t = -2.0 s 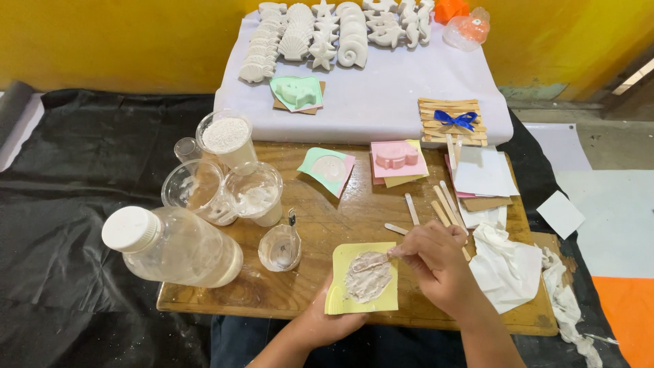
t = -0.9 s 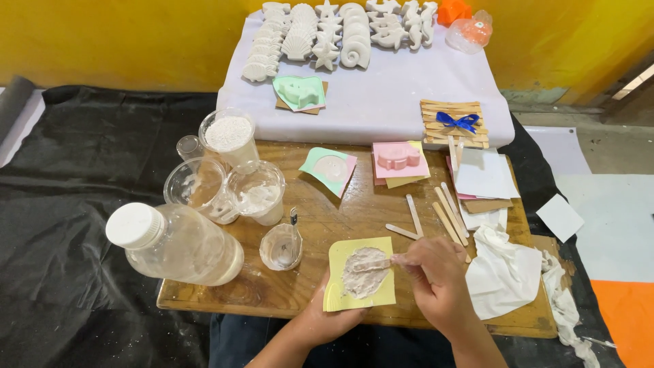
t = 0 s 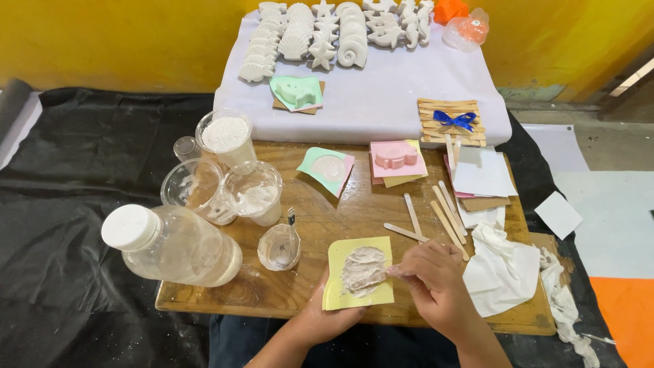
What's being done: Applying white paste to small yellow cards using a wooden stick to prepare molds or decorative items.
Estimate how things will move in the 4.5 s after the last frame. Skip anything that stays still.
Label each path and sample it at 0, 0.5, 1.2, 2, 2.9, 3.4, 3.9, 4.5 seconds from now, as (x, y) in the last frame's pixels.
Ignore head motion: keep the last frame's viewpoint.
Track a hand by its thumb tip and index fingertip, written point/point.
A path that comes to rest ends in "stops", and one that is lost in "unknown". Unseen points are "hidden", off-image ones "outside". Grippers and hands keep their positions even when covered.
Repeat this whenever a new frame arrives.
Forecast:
yellow plastic mold: (360, 272) (359, 272) (354, 271) (353, 288) (351, 278) stops
paste-coated wooden stick: (372, 279) (369, 279) (379, 265) (190, 176) hidden hidden hidden (229, 215)
left hand: (368, 299)/(353, 256) (366, 299)/(352, 255) (361, 303)/(346, 257) (349, 324)/(351, 262) (360, 304)/(347, 257) (357, 305)/(340, 256) (353, 303)/(339, 257) (351, 307)/(335, 260)
right hand: (403, 268)/(392, 278) (400, 268)/(390, 279) (412, 255)/(401, 262) (218, 151)/(207, 155) (469, 226)/(469, 213) (464, 235)/(475, 218) (461, 196)/(472, 176) (501, 192)/(513, 181)

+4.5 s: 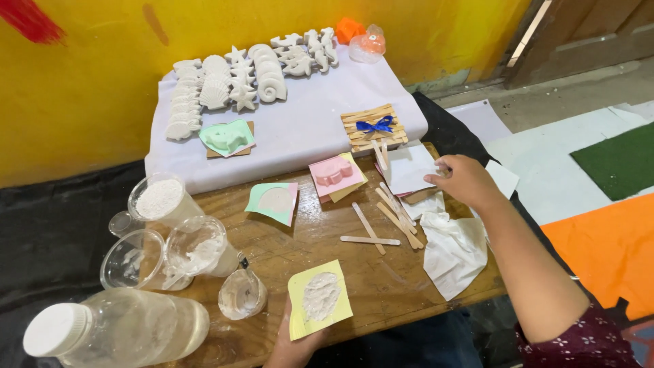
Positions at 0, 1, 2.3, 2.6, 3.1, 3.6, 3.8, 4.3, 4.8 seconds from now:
yellow plastic mold: (319, 297) (318, 297) hidden hidden (304, 296) (288, 130) (278, 123) stops
white square card: (411, 169) (408, 169) (312, 303) (308, 302) (299, 278) (295, 135) (284, 127) stops
left hand: (328, 329)/(303, 287) (327, 325)/(302, 284) (331, 324)/(321, 288) (328, 324)/(319, 289) (308, 311)/(314, 278) (330, 313)/(335, 290) (330, 293)/(336, 289) (328, 294)/(334, 289) (322, 299)/(328, 292)
right hand: (426, 180)/(435, 168) (412, 186)/(433, 176) (345, 328)/(315, 305) (337, 328)/(311, 302) (341, 281)/(308, 273) (304, 124)/(300, 125) (294, 119)/(290, 119) (296, 124)/(294, 119) (291, 163)/(287, 164)

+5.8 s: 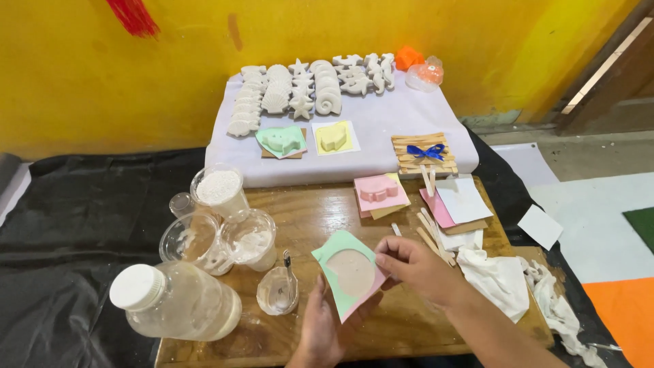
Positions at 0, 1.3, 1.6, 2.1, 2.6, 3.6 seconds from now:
green and pink spiral shell mold: (349, 273) (355, 294) (355, 300) (324, 282) (361, 250) (377, 126)
white square card: (463, 199) (502, 194) (366, 265) (350, 283) (372, 243) (377, 133)
left hand: (323, 272)/(364, 261) (340, 300)/(358, 283) (351, 293)/(362, 270) (349, 301)/(351, 278) (342, 305)/(339, 263) (355, 292)/(343, 268)
right hand: (374, 257)/(375, 268) (516, 202)/(520, 208) (400, 281)/(378, 260) (365, 323)/(352, 291) (382, 247)/(364, 249) (401, 128)/(398, 132)

